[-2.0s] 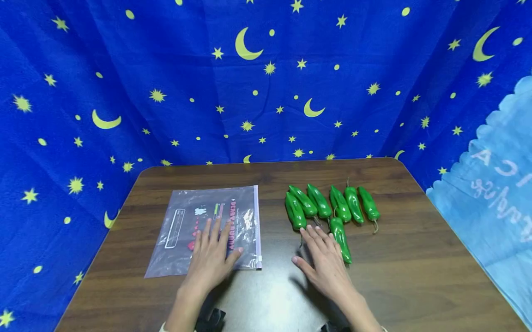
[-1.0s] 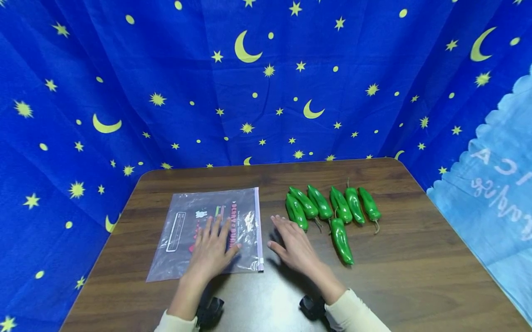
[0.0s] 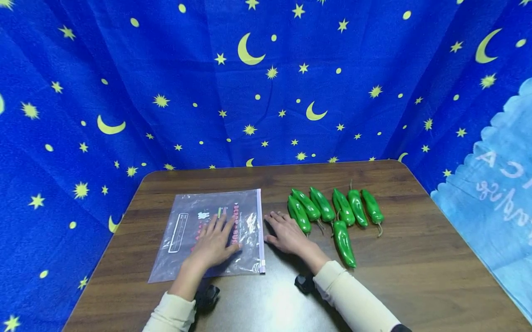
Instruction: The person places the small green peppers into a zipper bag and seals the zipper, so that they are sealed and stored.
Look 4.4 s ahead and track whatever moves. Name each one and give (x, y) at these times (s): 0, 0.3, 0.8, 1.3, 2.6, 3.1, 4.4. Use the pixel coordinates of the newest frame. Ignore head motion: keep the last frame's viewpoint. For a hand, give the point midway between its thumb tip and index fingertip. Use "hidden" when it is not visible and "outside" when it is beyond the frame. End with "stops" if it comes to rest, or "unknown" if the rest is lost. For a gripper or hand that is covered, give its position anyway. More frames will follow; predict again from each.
left hand: (235, 231) (234, 234) (234, 238) (235, 238) (248, 224) (256, 223) (247, 226)
right hand: (263, 227) (262, 227) (261, 228) (260, 227) (253, 233) (252, 234) unknown

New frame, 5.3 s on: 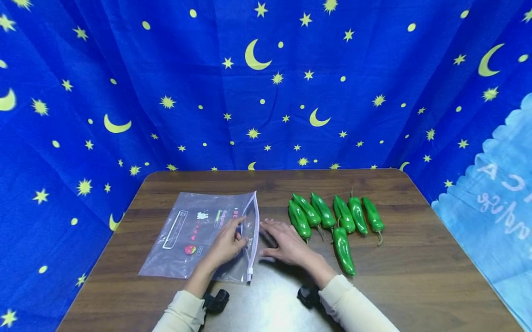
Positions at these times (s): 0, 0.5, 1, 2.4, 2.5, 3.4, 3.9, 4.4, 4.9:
green pepper: (343, 250) (343, 250) (343, 250) (343, 250) (343, 247) (347, 246) (351, 245) (353, 245) (351, 236)
left hand: (244, 229) (242, 228) (240, 223) stops
right hand: (259, 238) (279, 228) (295, 235) (343, 251) (343, 251) (348, 251) (355, 251) (358, 250) (353, 240)

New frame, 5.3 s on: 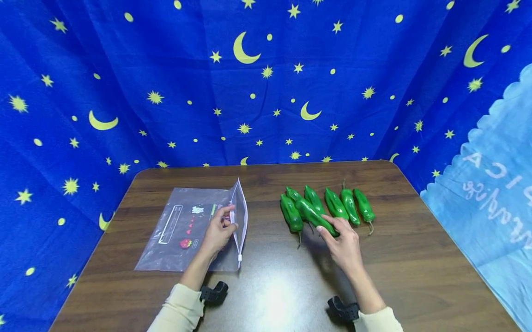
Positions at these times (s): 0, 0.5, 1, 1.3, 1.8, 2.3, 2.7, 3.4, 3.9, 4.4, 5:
green pepper: (316, 218) (278, 222) (269, 226) (268, 226) (261, 225) (252, 219) (248, 218) (237, 218) (233, 217) stops
right hand: (318, 223) (282, 226) (272, 229) (271, 228) (264, 226) (255, 221) (249, 218) (240, 219) (235, 220) (253, 216) (320, 200)

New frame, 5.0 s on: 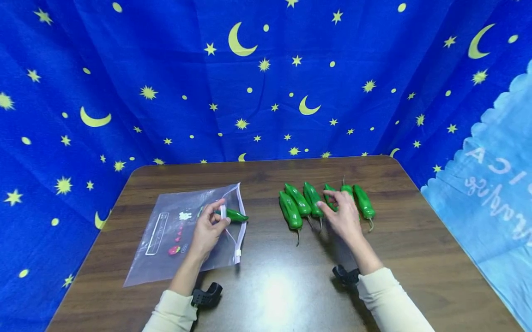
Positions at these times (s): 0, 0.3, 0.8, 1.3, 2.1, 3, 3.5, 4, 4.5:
green pepper: (364, 203) (364, 203) (364, 201) (364, 201) (367, 199) (335, 193) (305, 200) (283, 215) (274, 223)
right hand: (320, 198) (352, 197) (366, 200) (365, 203) (371, 205) (340, 199) (310, 207) (289, 218) (279, 226)

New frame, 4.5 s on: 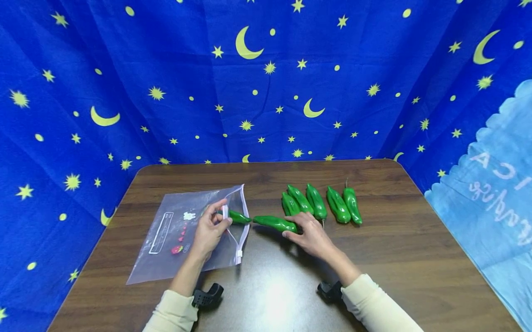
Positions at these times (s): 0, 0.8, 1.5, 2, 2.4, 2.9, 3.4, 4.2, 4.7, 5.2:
green pepper: (277, 223) (259, 221) (244, 222) (236, 223) (235, 223) (230, 223) stops
right hand: (282, 226) (267, 224) (251, 224) (240, 224) (239, 223) (258, 218) (278, 212) (335, 203) (351, 204) (357, 207)

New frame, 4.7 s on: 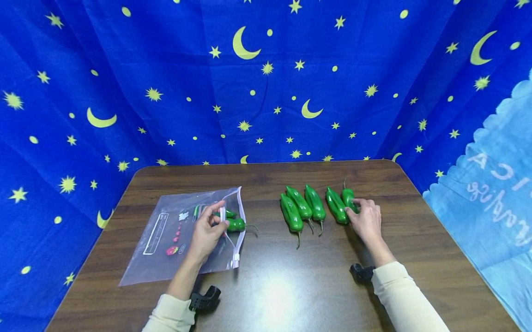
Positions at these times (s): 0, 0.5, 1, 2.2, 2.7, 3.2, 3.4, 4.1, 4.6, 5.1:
green pepper: (351, 202) (352, 203) (353, 203) (323, 207) (303, 219) (292, 228) (289, 232) (278, 235) (271, 233) (258, 229)
right hand: (349, 205) (356, 208) (357, 210) (327, 211) (307, 222) (298, 230) (294, 233) (284, 236) (276, 233) (263, 229)

